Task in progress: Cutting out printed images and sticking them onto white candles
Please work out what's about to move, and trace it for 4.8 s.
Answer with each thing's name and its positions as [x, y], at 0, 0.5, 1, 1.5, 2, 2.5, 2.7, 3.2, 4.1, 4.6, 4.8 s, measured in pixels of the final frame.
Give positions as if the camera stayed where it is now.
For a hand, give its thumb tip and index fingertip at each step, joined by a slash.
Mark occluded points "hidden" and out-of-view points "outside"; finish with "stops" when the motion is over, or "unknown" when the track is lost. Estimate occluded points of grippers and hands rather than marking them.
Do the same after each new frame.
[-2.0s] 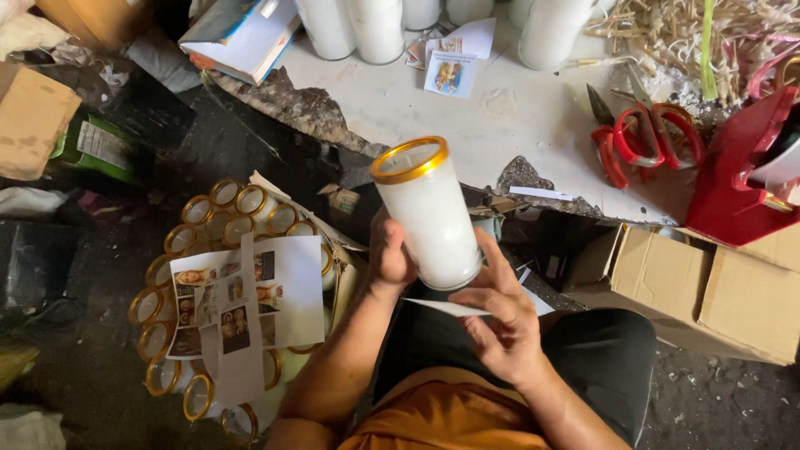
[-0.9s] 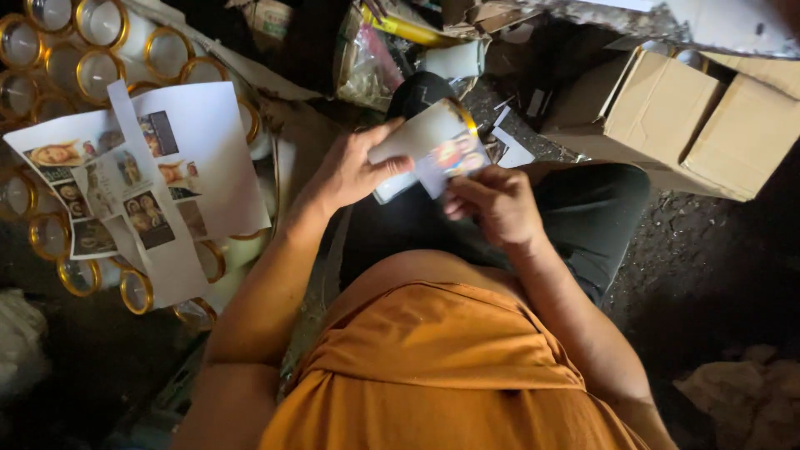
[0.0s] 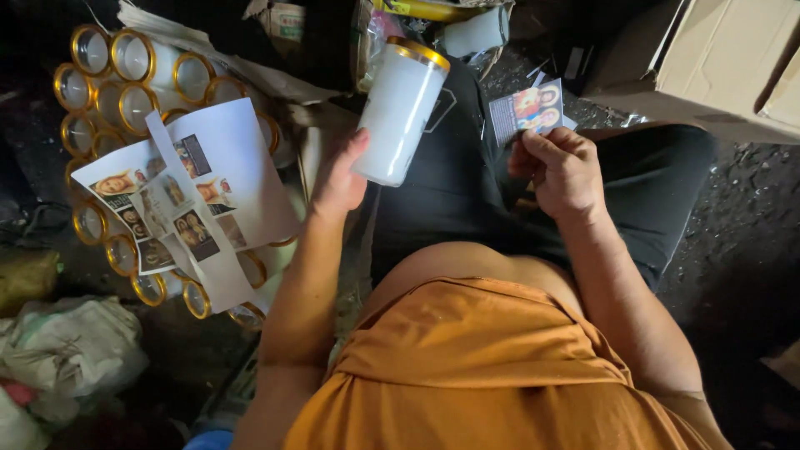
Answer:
white glass candle with gold rim: [400, 112] [424, 137] [421, 138] [421, 129] [428, 145] [431, 144] [430, 143] [443, 130] [433, 140] stops
printed Holy Family picture cutout: [525, 110] [477, 130] [419, 156] [410, 158] [420, 156] [423, 154] [423, 152] [428, 147] [428, 156] stops
left hand: [368, 134]/[377, 120] [406, 149]/[401, 119] [420, 155]/[408, 119] [424, 167]/[418, 134] [423, 174]/[414, 143] [423, 172]/[415, 140] [424, 171]/[415, 139] [435, 156]/[431, 128] [435, 174]/[430, 144] stops
right hand: [521, 134]/[532, 150] [480, 151]/[484, 163] [449, 149]/[449, 125] [435, 146]/[434, 130] outside outside outside outside [542, 117]/[564, 58] [465, 146]/[476, 131] [465, 146]/[463, 137]

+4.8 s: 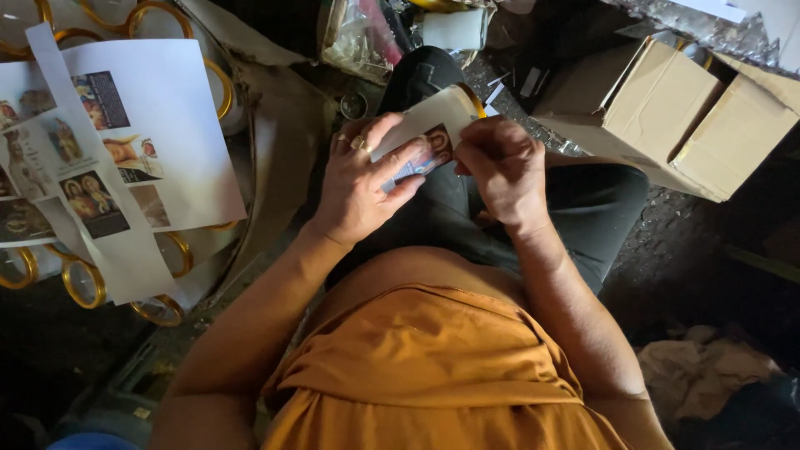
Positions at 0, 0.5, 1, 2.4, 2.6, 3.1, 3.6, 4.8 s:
white glass candle with gold rim: [424, 136] [425, 135] [423, 126] [429, 143] [427, 144] [429, 141] [457, 133] [427, 126]
printed Holy Family picture cutout: [420, 155] [420, 153] [414, 140] [421, 153] [422, 156] [422, 151] [441, 146] [415, 143]
strip of clear tape: hidden hidden hidden hidden outside outside hidden [415, 138]
left hand: [421, 174]/[427, 142] [421, 171]/[427, 139] [415, 163]/[414, 125] [419, 174]/[417, 137] [421, 174]/[420, 140] [422, 170]/[419, 137] [449, 156]/[458, 130] [411, 136]/[411, 135]
right hand: [460, 147]/[460, 138] [465, 153]/[477, 106] [448, 144]/[474, 118] outside outside outside outside [419, 165]/[432, 133]

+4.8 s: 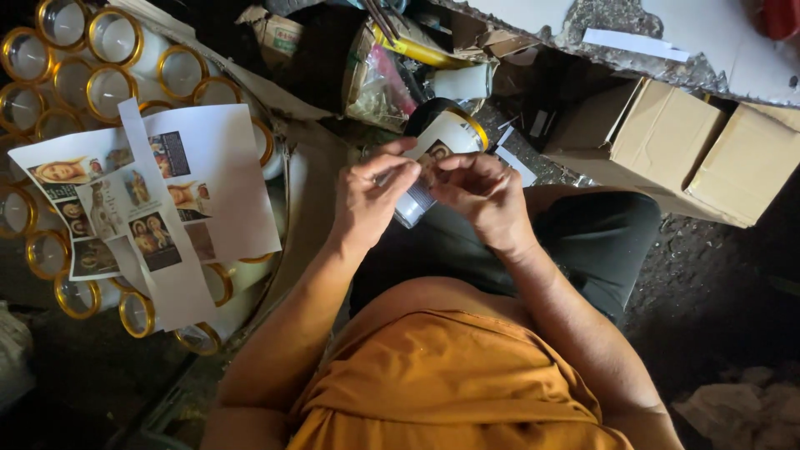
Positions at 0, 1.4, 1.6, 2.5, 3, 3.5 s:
white glass candle with gold rim: [435, 160] [437, 163] [440, 165] [431, 162] [438, 171] [438, 181]
printed Holy Family picture cutout: [425, 175] [431, 170] [435, 171] [421, 168] [434, 183] [434, 199]
strip of clear tape: [425, 171] [421, 185] [423, 187] [408, 184] hidden hidden
left hand: [421, 169]/[421, 169] [404, 165]/[410, 157] [401, 164]/[408, 159] [384, 159]/[391, 157] [402, 179]/[404, 168] [428, 198]/[421, 176]
right hand: [430, 194]/[440, 166] [436, 198]/[445, 191] [434, 201]/[446, 193] [422, 197]/[444, 199] [456, 144]/[457, 130] [462, 164]/[476, 136]

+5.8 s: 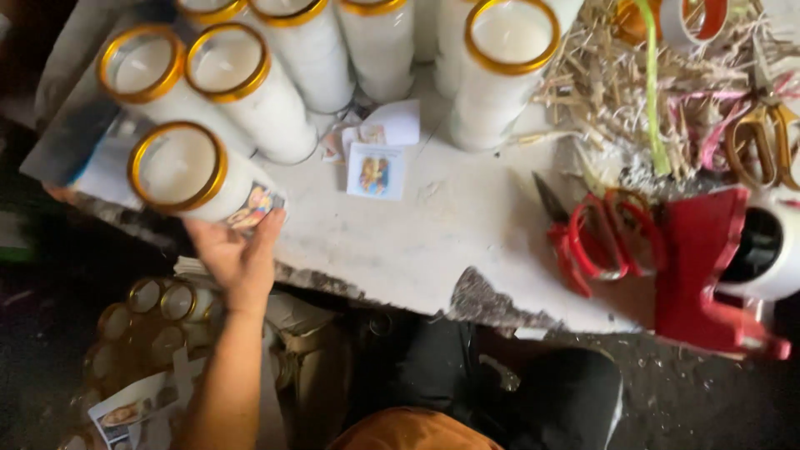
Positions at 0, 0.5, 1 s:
printed Holy Family picture cutout: [252, 210] [232, 214] [246, 221]
left hand: [289, 210]/[213, 185] [268, 205]/[182, 188] [400, 245]/[309, 210]

